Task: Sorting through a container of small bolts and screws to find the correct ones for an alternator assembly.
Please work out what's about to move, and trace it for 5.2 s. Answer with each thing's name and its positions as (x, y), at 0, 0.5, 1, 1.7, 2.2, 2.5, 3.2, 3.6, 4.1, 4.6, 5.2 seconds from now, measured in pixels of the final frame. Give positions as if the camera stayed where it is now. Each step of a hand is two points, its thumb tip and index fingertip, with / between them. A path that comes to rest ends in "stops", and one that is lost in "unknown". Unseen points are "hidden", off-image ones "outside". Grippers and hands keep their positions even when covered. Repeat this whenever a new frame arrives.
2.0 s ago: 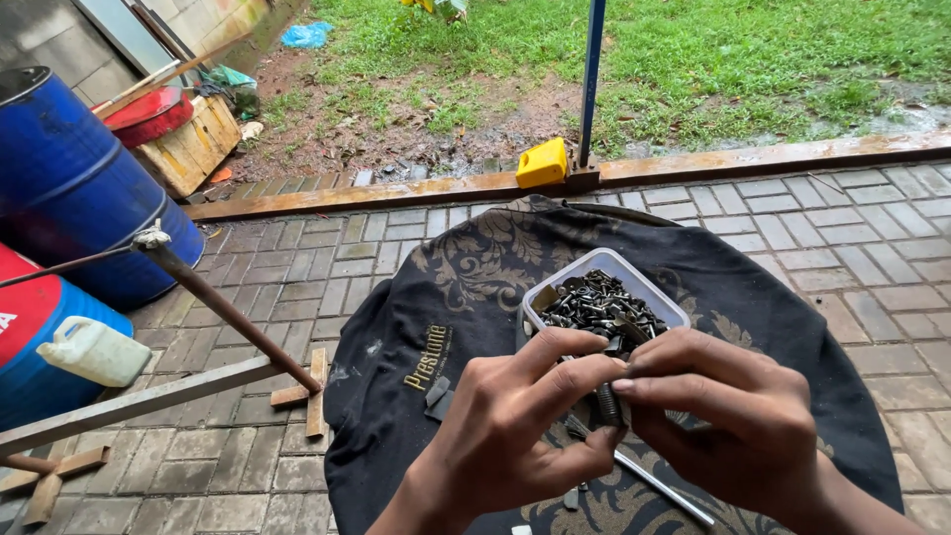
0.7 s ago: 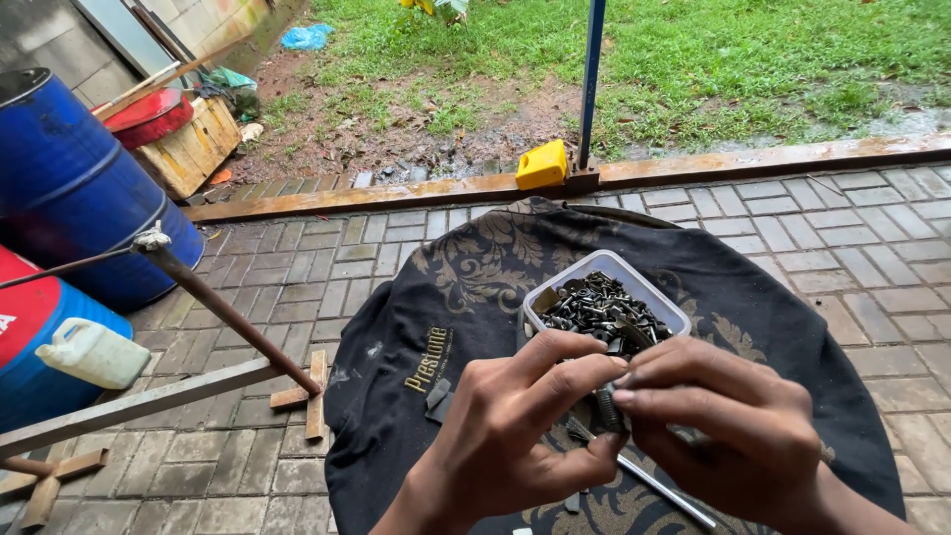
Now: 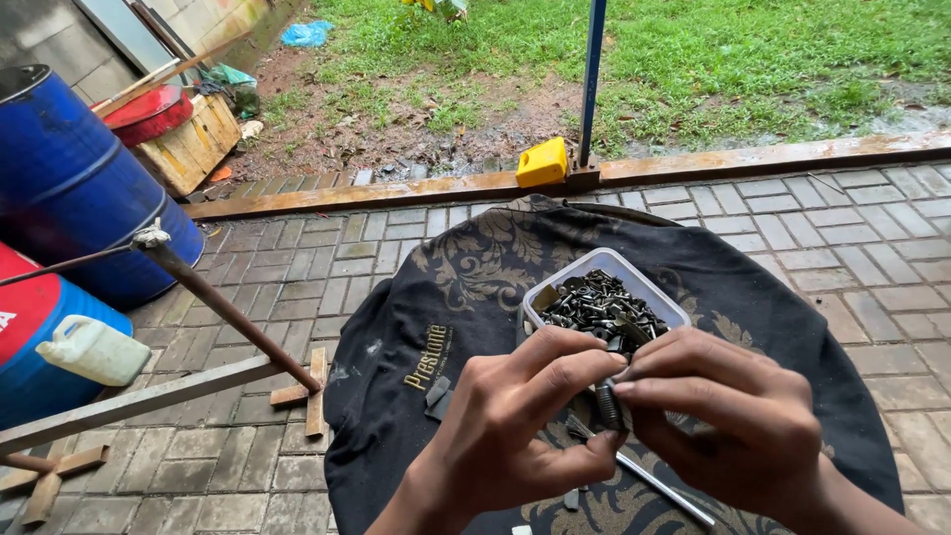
right hand: (622, 404)/(619, 396) (618, 411)/(611, 395) (622, 407)/(619, 395) (621, 409)/(611, 393) (622, 418)/(609, 393) (622, 412)/(609, 392) (620, 408)/(613, 394) (617, 427)/(611, 407) (622, 418)/(612, 407) (624, 411)/(610, 399) (613, 409)/(608, 399)

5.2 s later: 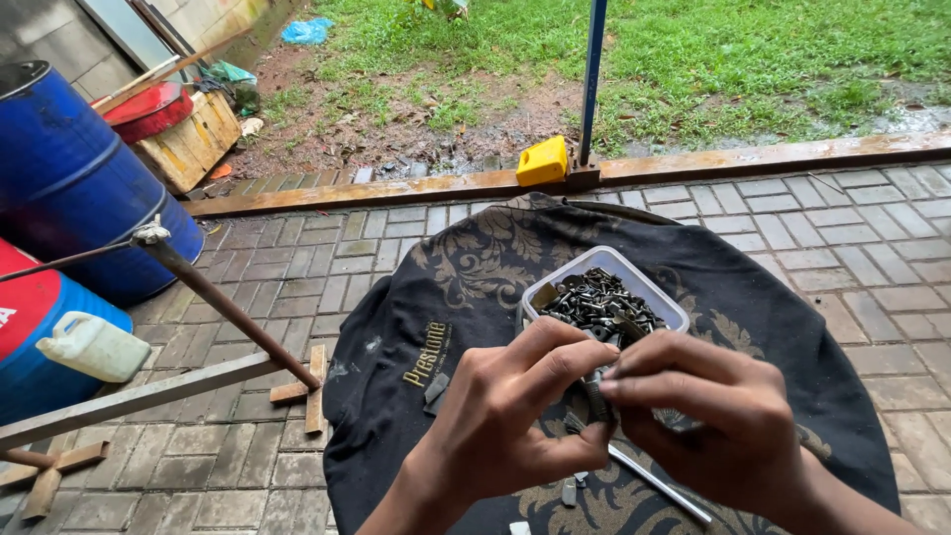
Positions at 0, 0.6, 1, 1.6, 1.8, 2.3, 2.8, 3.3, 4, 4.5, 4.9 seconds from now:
small cylindrical metal bolt: (596, 397) (594, 394) (591, 359) (606, 332) (590, 338) (598, 352) (593, 358) (563, 328) (575, 366) stops
thin white-handled brush: (646, 476) (646, 476) (646, 476) (646, 476) (646, 476) (646, 476) (646, 476) (629, 455) (645, 391) (634, 307) (640, 298)
small gray sandpaper piece: hidden (608, 375) (610, 347) (661, 269) (632, 282) (622, 350) (615, 375) (555, 473) stops
left hand: (602, 415)/(611, 355) (600, 408)/(609, 353) (589, 388)/(599, 337) (610, 363)/(610, 294) (593, 368)/(600, 301) (606, 384)/(587, 329) (606, 390)/(585, 326) (578, 347)/(564, 325) (570, 380)/(566, 364) (563, 371)/(576, 361) (562, 375)/(575, 364)
right hand: (611, 405)/(605, 395) (614, 399)/(608, 391) (621, 362)/(620, 355) (652, 280)/(653, 264) (618, 288)/(614, 277) (629, 360)/(622, 342) (624, 388)/(623, 373) (609, 470)/(630, 451) (642, 382)/(620, 350) (602, 342)/(596, 344) (615, 314)/(606, 310)

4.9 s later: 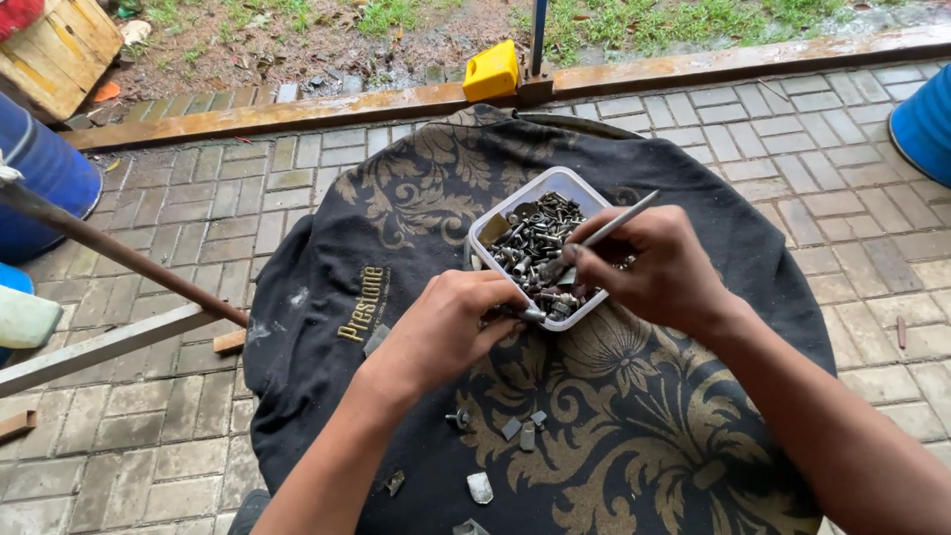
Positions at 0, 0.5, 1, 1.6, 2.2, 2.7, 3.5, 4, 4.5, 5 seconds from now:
thin white-handled brush: (602, 233) (599, 245) (595, 249) (599, 252) (606, 267) (604, 263) (608, 267) (609, 265) (608, 264) (604, 251)
right hand: (572, 253)/(562, 248) (568, 274)/(559, 258) (559, 283)/(556, 282) (566, 265)/(566, 270) (556, 293)/(561, 300) (556, 292)/(561, 300) (553, 295)/(558, 305) (551, 291)/(554, 295) (563, 279)/(561, 285) (569, 275)/(563, 269)

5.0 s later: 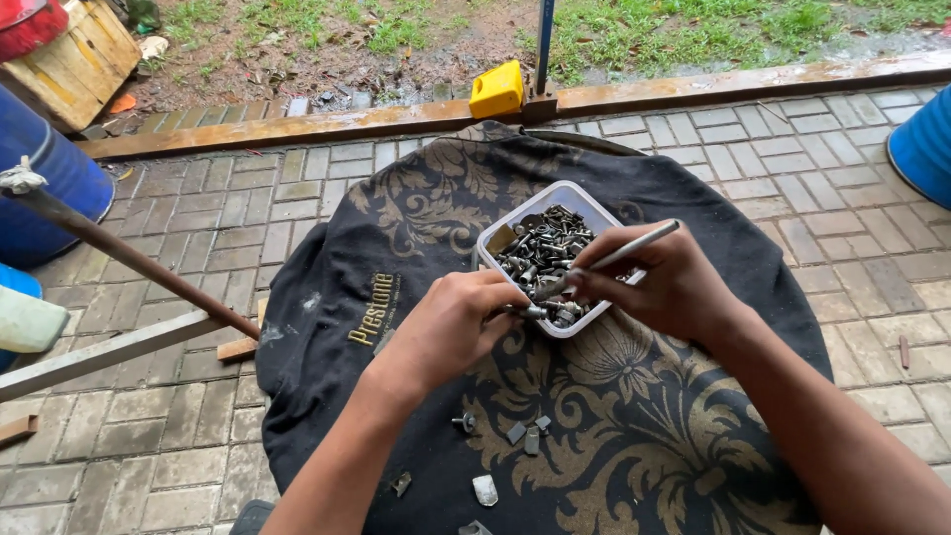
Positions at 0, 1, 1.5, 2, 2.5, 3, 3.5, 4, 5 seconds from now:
thin white-handled brush: (609, 259) (620, 262) (618, 257) (615, 271) (617, 256) (610, 269) (622, 270) (628, 253) (638, 279)
left hand: (514, 316)/(531, 307) (528, 327)/(526, 315) (528, 331)/(525, 318) (520, 328)/(520, 312) (518, 324)/(527, 313) (519, 325)/(524, 312) (517, 328)/(520, 318) (528, 307)/(530, 307) (529, 300)/(545, 302)
right hand: (575, 282)/(570, 276) (574, 287)/(585, 275) (582, 269)/(587, 267) (571, 293)/(579, 289) (575, 276)/(580, 273) (570, 295)/(579, 301) (572, 294)/(589, 304) (581, 282)/(583, 276) (583, 308)/(589, 302)

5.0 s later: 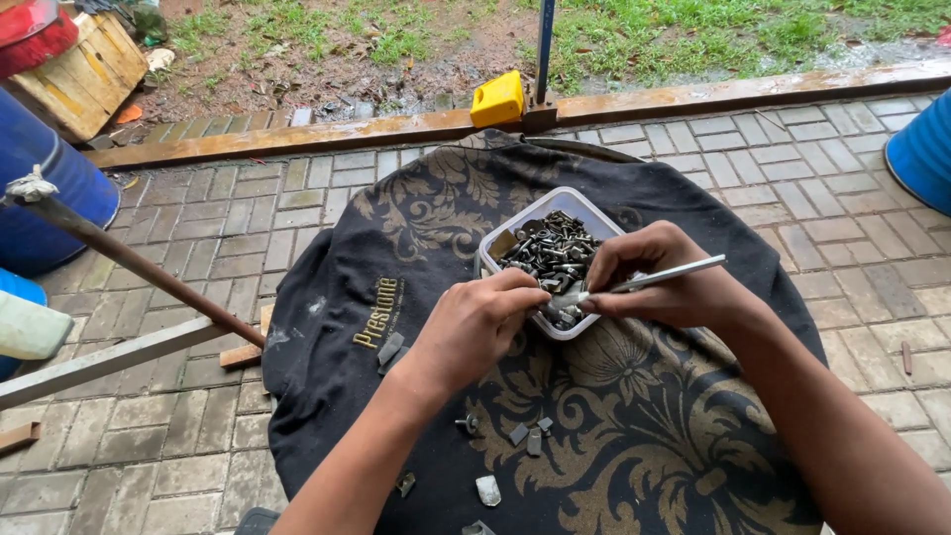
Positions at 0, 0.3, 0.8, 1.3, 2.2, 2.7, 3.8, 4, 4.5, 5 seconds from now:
thin white-handled brush: (639, 281) (636, 282) (648, 277) (630, 290) (632, 290) (637, 295) (638, 310) (637, 312) (641, 328) (635, 305)
left hand: (531, 302)/(547, 304) (531, 304)/(548, 299) (530, 304)/(543, 296) (525, 302)/(540, 299) (528, 302)/(540, 295) (532, 306)/(538, 299) (532, 311)/(539, 303) (533, 313)/(538, 303) (538, 322)/(542, 309) (540, 326)/(543, 295)
right hand: (585, 310)/(590, 303) (590, 307)/(595, 298) (592, 307)/(598, 295) (576, 313)/(585, 304) (578, 309)/(592, 302) (575, 310)/(585, 303) (581, 318)/(593, 318) (575, 318)/(599, 317) (568, 325)/(607, 331) (573, 309)/(595, 307)

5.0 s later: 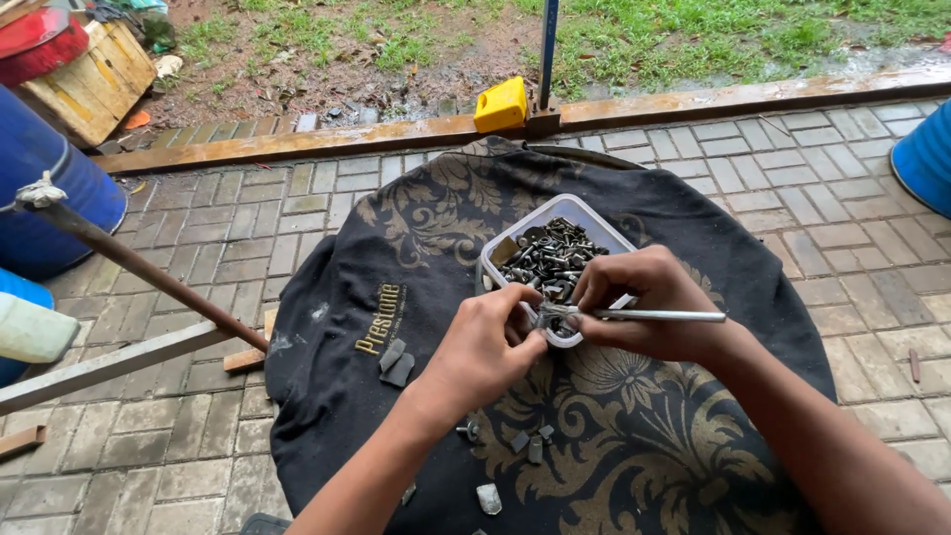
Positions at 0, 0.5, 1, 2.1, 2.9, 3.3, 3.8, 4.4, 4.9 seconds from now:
thin white-handled brush: (633, 315) (673, 323) (683, 335) (677, 377) (682, 358) (681, 359) (670, 351) (664, 350) (679, 379)
left hand: (539, 335)/(542, 304) (558, 334)/(561, 300) (569, 338)/(559, 295) (572, 334)/(558, 289) (575, 344)/(567, 288) (561, 326)/(555, 273) (562, 326)/(555, 278) (554, 327)/(562, 287) (555, 327)/(558, 277)
right hand: (571, 319)/(593, 317) (592, 326)/(596, 310) (596, 308)/(616, 298) (587, 347)/(605, 329) (595, 322)/(617, 316) (595, 317)/(611, 310) (587, 312)/(602, 302) (586, 328)/(594, 308) (598, 349)/(605, 333)

